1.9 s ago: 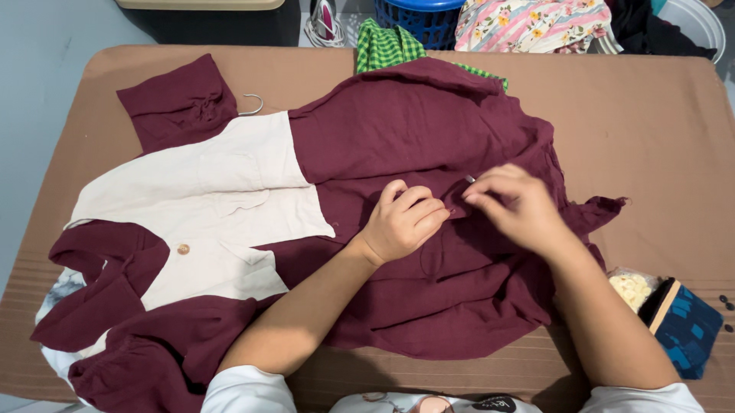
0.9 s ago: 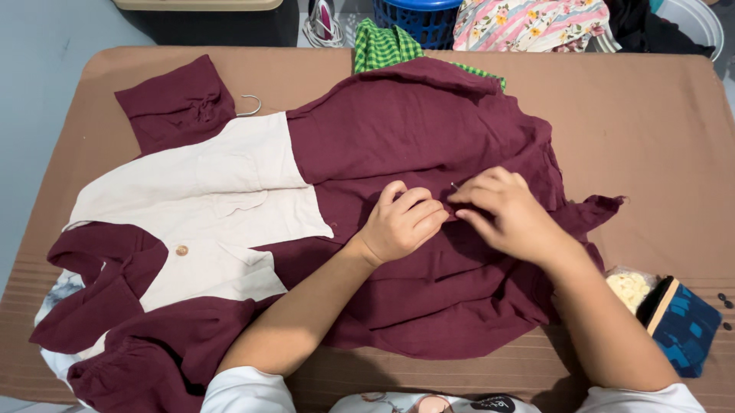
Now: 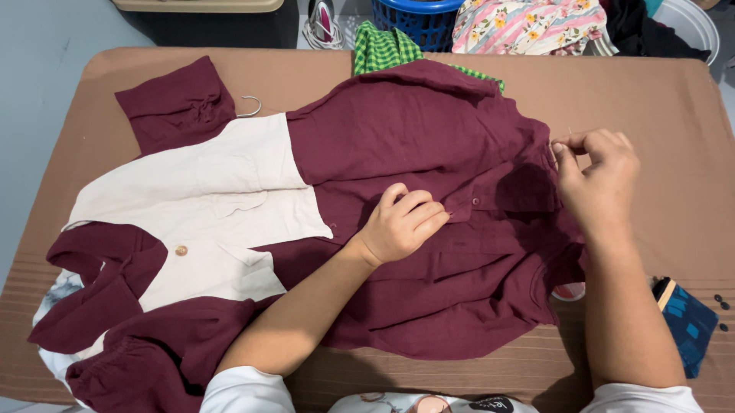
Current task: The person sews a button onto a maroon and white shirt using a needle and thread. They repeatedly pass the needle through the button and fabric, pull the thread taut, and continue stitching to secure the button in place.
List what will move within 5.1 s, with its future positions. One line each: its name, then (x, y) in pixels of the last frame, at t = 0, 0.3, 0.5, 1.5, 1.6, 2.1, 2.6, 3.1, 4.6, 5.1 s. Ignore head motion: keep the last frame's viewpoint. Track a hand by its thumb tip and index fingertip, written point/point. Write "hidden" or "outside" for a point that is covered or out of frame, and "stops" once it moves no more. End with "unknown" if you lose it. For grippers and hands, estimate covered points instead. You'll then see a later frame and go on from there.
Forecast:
sewing needle with thread: (552, 143) (549, 147) (519, 163) (459, 204) (459, 204) (457, 205) (453, 210) (450, 214) (440, 202) (440, 203)
left hand: (440, 220)/(446, 216) (442, 220)/(446, 216) (440, 220)/(446, 216) (442, 217)/(446, 213) (442, 218)/(446, 214) (442, 217)/(445, 214) (443, 222)/(445, 213) (444, 220)/(442, 214) (434, 201)/(436, 198) (425, 188)/(424, 188)
right hand: (560, 151)/(567, 154) (556, 151)/(558, 154) (536, 171)/(527, 164) (476, 209)/(464, 204) (476, 209)/(465, 204) (475, 211)/(463, 206) (475, 218)/(459, 211) (467, 221)/(457, 214) (447, 217)/(447, 207) (492, 232)/(495, 233)

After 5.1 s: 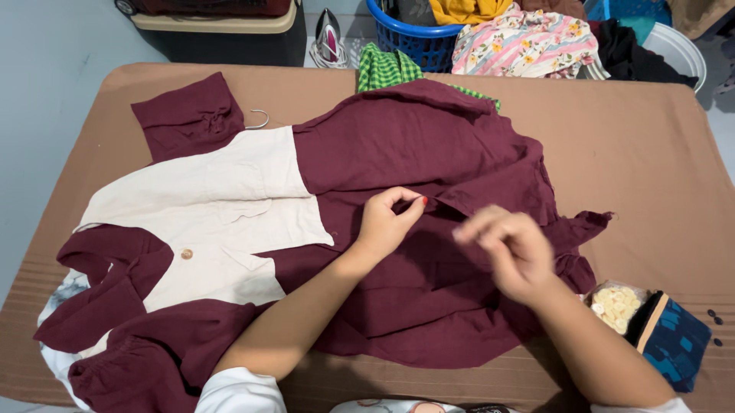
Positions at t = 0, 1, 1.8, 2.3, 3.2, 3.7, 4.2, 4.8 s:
right hand: (485, 242)/(488, 242) (442, 220)/(446, 218) (442, 291)/(449, 288) (437, 211)/(442, 211) (445, 212)/(445, 205) stops

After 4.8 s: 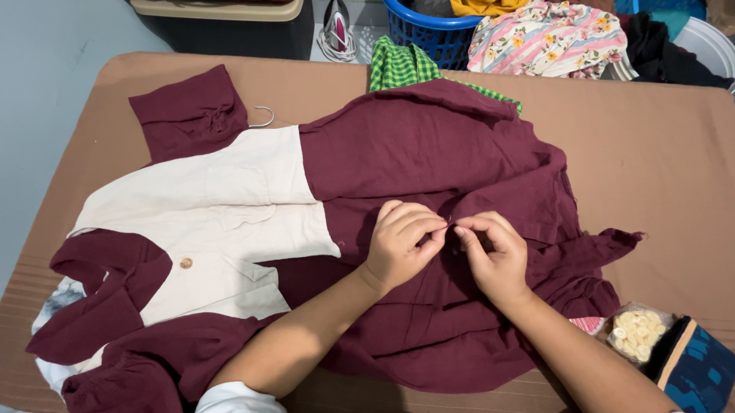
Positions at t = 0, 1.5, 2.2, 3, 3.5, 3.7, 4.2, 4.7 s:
sewing needle with thread: (452, 225) (451, 223) (456, 227) (487, 207) (462, 208) (459, 226) (558, 168) (467, 226)
left hand: (444, 226)/(441, 224) (441, 223)/(442, 206) (446, 226)/(450, 218) (443, 240)/(456, 230) (442, 244)/(451, 242) (440, 247)/(453, 242) stops
right hand: (460, 229)/(461, 224) (458, 228)/(460, 224) (454, 234)/(465, 224) (517, 191)/(512, 195) (475, 228)/(465, 220) (468, 240)/(464, 235) (563, 171)/(564, 170) (478, 233)/(476, 229)

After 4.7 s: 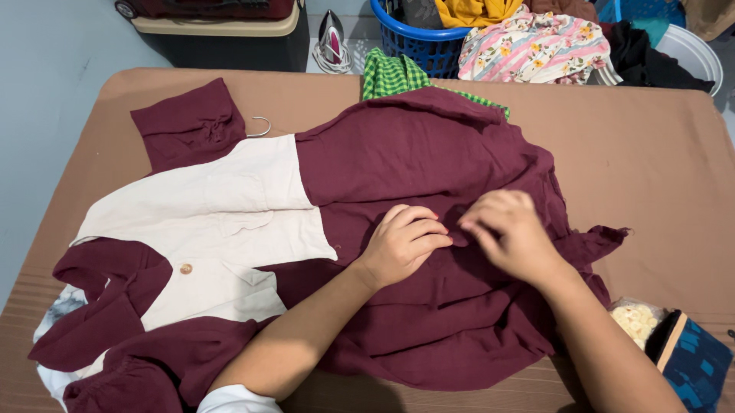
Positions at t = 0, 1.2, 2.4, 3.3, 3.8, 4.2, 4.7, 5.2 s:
sewing needle with thread: (461, 221) (502, 186) (458, 217) (460, 230) stops
right hand: (471, 228)/(468, 224) (511, 189)/(510, 190) (470, 235)/(464, 230) (479, 233)/(471, 227) (477, 235)/(466, 229) stops

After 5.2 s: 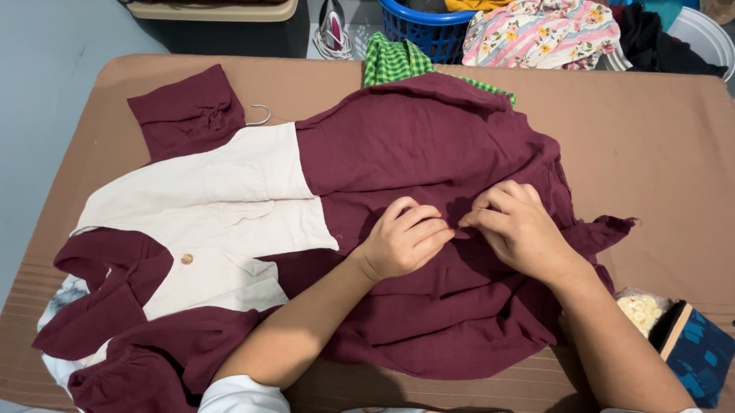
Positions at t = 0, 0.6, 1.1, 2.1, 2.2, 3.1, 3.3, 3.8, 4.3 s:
sewing needle with thread: (458, 226) (463, 226) (457, 223) (446, 216) (447, 213) (446, 220) (448, 221) (455, 222) (445, 228)
left hand: (446, 237)/(449, 232) (447, 236)/(448, 230) (449, 238)/(449, 232) (439, 224)/(436, 218) (438, 224)/(435, 219) (438, 223)/(435, 219) (425, 207)/(421, 206) (424, 207)/(422, 207) (430, 211)/(429, 212)
right hand: (478, 229)/(467, 225) (480, 228)/(475, 226) (476, 239)/(474, 241) (469, 224)/(467, 214) (469, 222)/(466, 212) (450, 239)/(454, 232) (451, 272)/(455, 270) (472, 234)/(463, 223) (450, 232)/(452, 231)

